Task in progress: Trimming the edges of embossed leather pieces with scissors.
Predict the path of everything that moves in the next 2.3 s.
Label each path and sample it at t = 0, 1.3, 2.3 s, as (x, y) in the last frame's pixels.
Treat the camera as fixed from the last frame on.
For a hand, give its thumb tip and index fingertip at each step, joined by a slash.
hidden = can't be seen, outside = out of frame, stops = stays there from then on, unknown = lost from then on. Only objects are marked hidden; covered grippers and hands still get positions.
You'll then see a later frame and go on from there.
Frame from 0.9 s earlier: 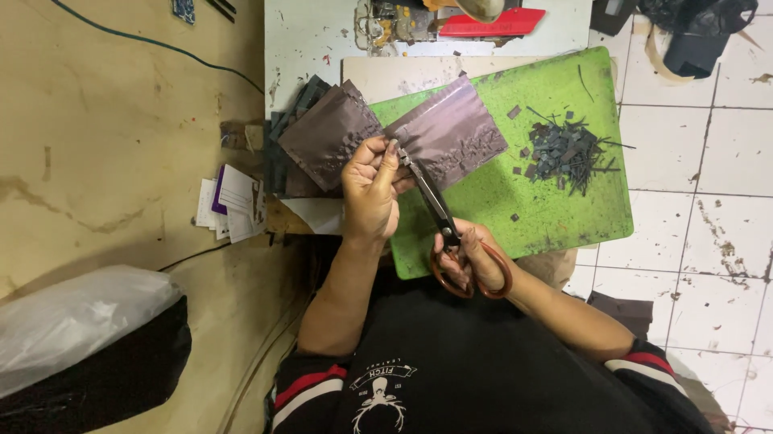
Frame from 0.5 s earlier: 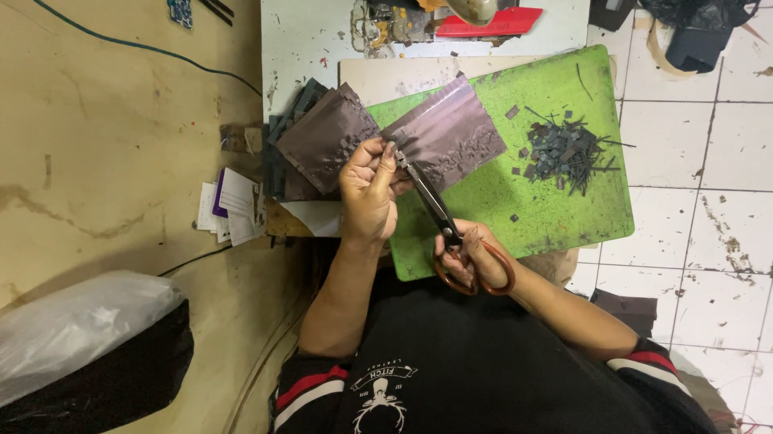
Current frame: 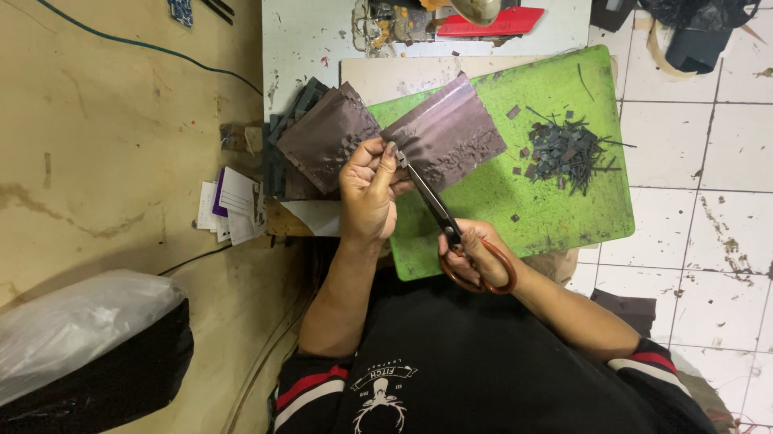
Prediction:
mauve embossed leather piece: (444, 131) (453, 146) (463, 147)
left hand: (387, 148)/(393, 147) (402, 154)/(405, 152) (409, 159)/(414, 160)
right hand: (468, 227)/(440, 250) (486, 233)/(446, 261) (475, 229)/(437, 252)

